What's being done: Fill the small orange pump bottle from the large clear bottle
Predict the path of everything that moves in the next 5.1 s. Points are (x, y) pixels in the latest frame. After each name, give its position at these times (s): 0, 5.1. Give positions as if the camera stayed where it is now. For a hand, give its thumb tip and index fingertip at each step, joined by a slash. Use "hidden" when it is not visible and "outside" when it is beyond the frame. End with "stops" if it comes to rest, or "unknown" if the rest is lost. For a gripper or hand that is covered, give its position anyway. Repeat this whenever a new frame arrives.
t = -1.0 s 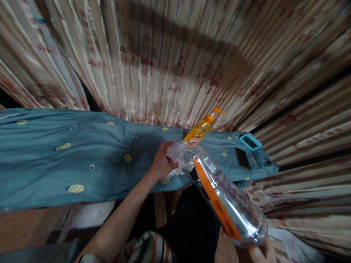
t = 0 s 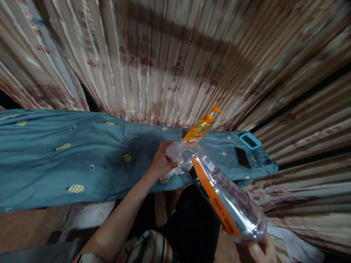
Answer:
large clear bottle with orange label: (224, 195) (220, 188)
right hand: (250, 230)/(243, 205) (245, 222)/(241, 196)

